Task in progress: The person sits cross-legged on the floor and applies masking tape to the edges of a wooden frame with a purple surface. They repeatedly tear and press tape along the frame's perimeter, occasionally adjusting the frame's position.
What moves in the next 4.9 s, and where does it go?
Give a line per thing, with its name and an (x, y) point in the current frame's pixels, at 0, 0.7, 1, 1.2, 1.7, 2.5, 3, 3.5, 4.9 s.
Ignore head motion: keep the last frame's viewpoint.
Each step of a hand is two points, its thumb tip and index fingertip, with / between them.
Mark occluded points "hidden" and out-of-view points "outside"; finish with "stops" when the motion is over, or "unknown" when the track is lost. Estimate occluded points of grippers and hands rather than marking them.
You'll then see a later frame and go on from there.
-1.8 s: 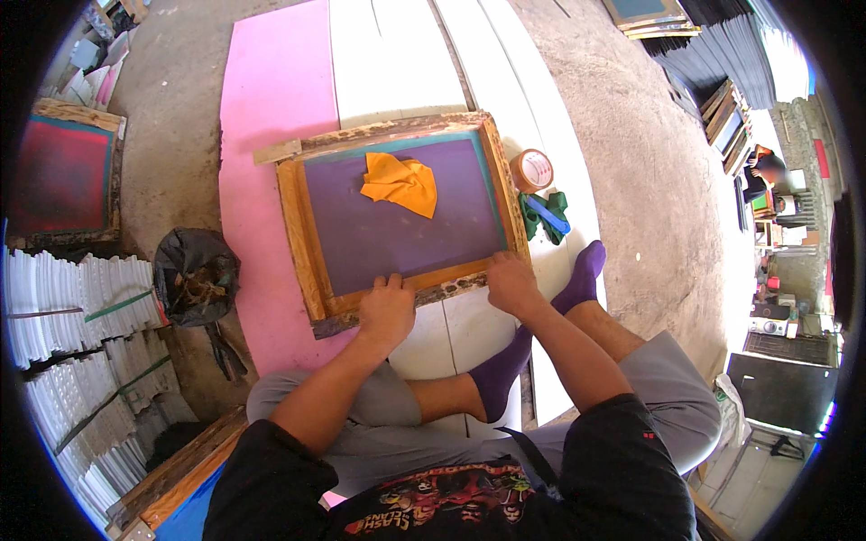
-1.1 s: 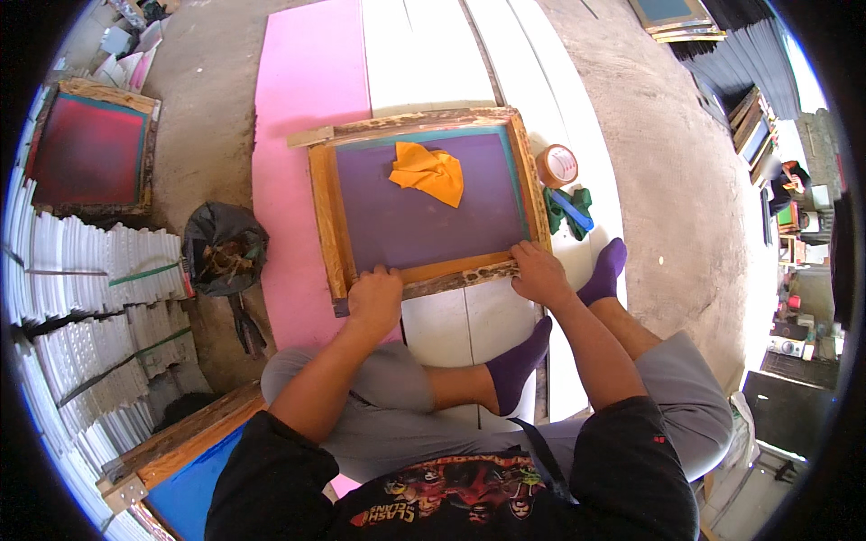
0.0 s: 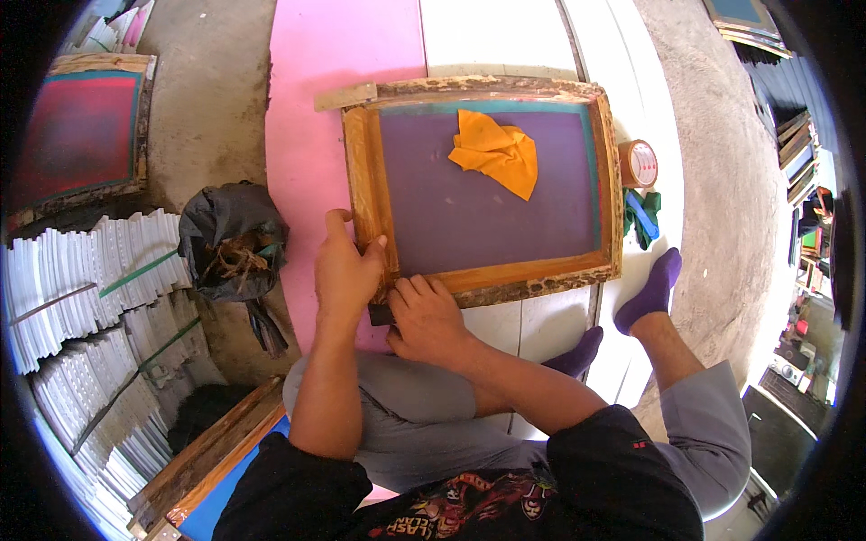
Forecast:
right hand: (397, 331)/(397, 301) (436, 327)/(469, 290) (424, 321)/(453, 289) (510, 282)/(530, 270) (570, 253)/(589, 257) (556, 258)/(577, 260) (610, 257)/(605, 251) (603, 273)/(598, 256) (407, 323)/(403, 298)

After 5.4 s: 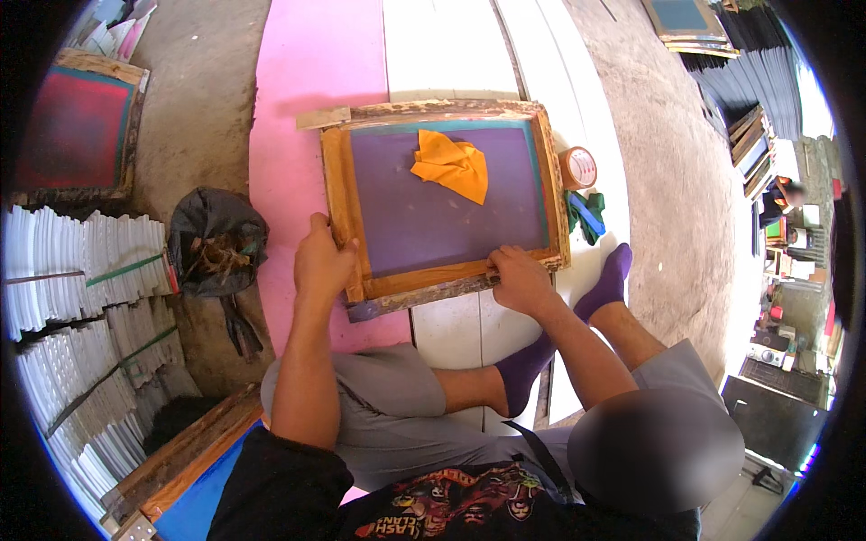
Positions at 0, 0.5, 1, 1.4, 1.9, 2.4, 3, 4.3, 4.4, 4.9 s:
brown tape roll: (578, 168) (578, 168) (578, 168) (578, 168) (578, 168) (578, 168) (578, 168) (596, 180) (600, 193) (601, 223)
left hand: (351, 240)/(326, 224) (349, 242)/(323, 224) (353, 243)/(327, 228) (349, 244)/(325, 225) (350, 242)/(325, 227) (352, 242)/(327, 228) (352, 240)/(328, 225) (483, 199)/(476, 181) (533, 199)/(521, 177) (564, 224)/(566, 208)
right hand: (501, 283)/(494, 264) (450, 281)/(451, 270) (446, 262)/(456, 266) (458, 266)/(468, 268) (500, 252)/(510, 257) (420, 271)/(436, 275) (468, 257)/(476, 263) (592, 211)/(590, 201) (592, 225)/(593, 213) (587, 257)/(597, 242)

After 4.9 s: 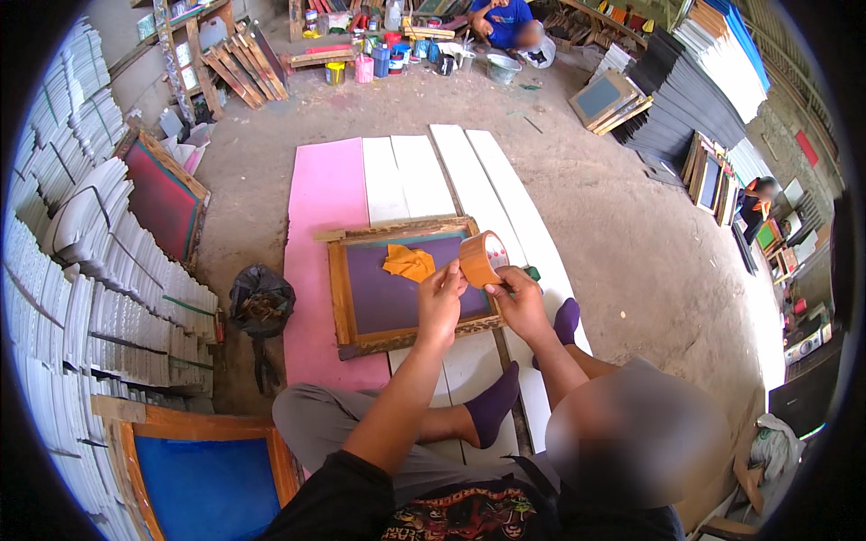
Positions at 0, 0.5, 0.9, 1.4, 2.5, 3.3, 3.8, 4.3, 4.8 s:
brown tape roll: (483, 258) (481, 263) (477, 267) (461, 303) (409, 320) (466, 351) (489, 344) (518, 330) (529, 332)
left hand: (455, 263)/(464, 260) (465, 273)/(458, 267) (457, 274)/(452, 276) (442, 295)/(437, 300) (397, 319)/(377, 315) (428, 345)/(424, 348) (381, 347)/(380, 352) (349, 351)/(347, 356) (357, 357)/(353, 361)
right hand: (489, 288)/(494, 276) (488, 293)/(492, 280) (484, 297)/(488, 283) (469, 314)/(473, 296) (421, 316)/(423, 307) (465, 359)/(463, 331) (486, 357)/(480, 330) (515, 347)/(513, 321) (523, 351)/(522, 321)

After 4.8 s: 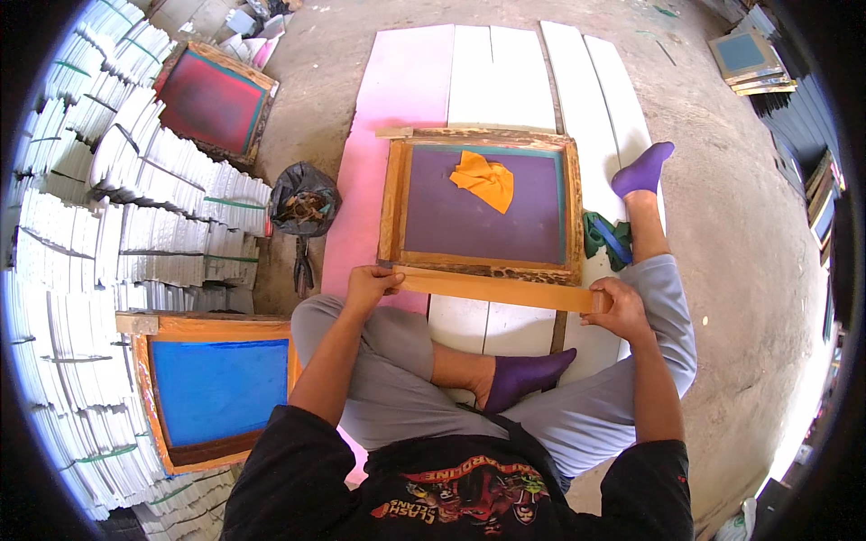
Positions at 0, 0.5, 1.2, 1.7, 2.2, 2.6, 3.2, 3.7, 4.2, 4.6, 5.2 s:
brown tape roll: (598, 302) (596, 291) (597, 280) (589, 275) (595, 277) (595, 275) (603, 276) stops
blue utility knife: (612, 241) (612, 241) (612, 241) (612, 241) (612, 241) (612, 241) (612, 241) (612, 241) (602, 228) (609, 245) (574, 277)
strip of brown tape: (495, 289) (491, 283) (491, 277) (487, 274) (489, 272) (488, 270) (483, 269) (489, 267) (488, 270) (484, 268) (482, 266)
left hand: (400, 274)/(396, 276) (396, 269)/(392, 273) (397, 269)/(389, 271) (393, 265)/(387, 268) (391, 262)/(383, 267) stops
right hand: (582, 321)/(594, 285) (584, 309)/(592, 281) (586, 301)/(592, 276) (581, 295)/(584, 273) (582, 295)/(589, 267) (580, 292)/(584, 265) (575, 282)/(579, 257) (594, 253)/(595, 243) (610, 233)/(613, 227) (605, 254)/(614, 235) (572, 293)/(579, 271)

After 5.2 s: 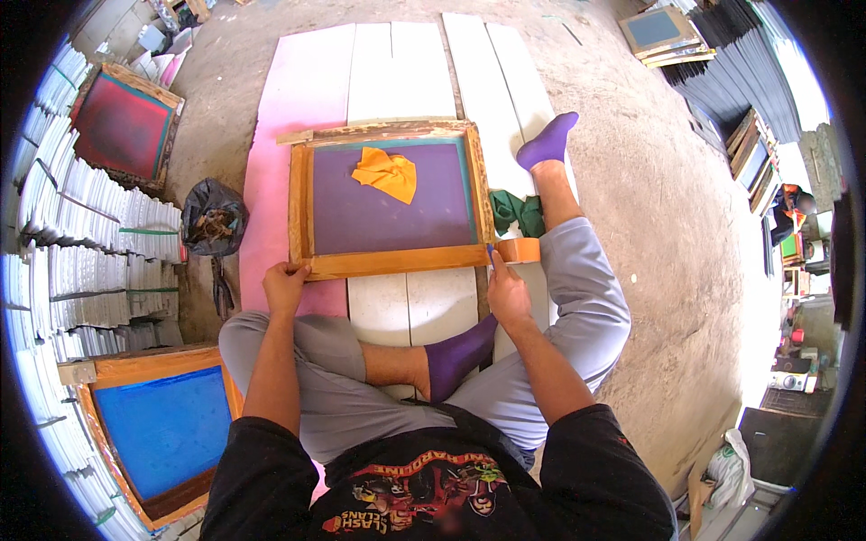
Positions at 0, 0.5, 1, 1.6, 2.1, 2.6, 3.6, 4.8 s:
brown tape roll: (521, 250) (521, 250) (521, 250) (524, 258) (514, 177) stops
blue utility knife: (492, 257) (489, 268) (507, 271) (534, 248) (520, 189) (508, 220) stops
left hand: (305, 268)/(297, 271) (306, 266)/(297, 269) (308, 265)/(298, 267) (304, 267)/(296, 271) (302, 270)/(296, 274) (293, 268)/(289, 270) (293, 246)/(291, 246) (295, 252)/(290, 248)
right hand: (493, 273)/(497, 251) (491, 284)/(493, 259) (505, 285)/(515, 260) (526, 258)/(536, 249) (512, 200)/(523, 187) (472, 254)/(472, 237) (499, 236)/(501, 233) (487, 243)/(487, 238)

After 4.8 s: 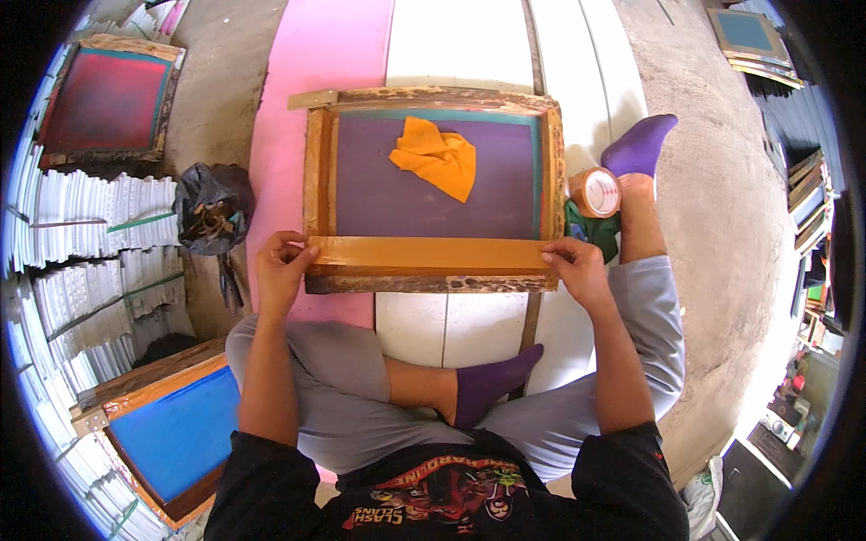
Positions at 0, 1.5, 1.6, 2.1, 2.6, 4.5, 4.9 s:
strip of brown tape: (430, 252) (433, 268) (431, 270) (431, 272) (433, 268) (441, 237) (439, 235)
left hand: (312, 247)/(306, 239) (322, 265)/(321, 257) (322, 265)/(322, 258) (326, 269)/(324, 264) (327, 265)/(323, 262) (335, 246)/(359, 229) (341, 253)/(355, 229)
right hand: (547, 257)/(547, 249) (539, 270)/(538, 266) (538, 270)/(538, 265) (536, 270)/(538, 266) (537, 268)/(536, 264) (525, 261)/(525, 234) (528, 275)/(532, 243)

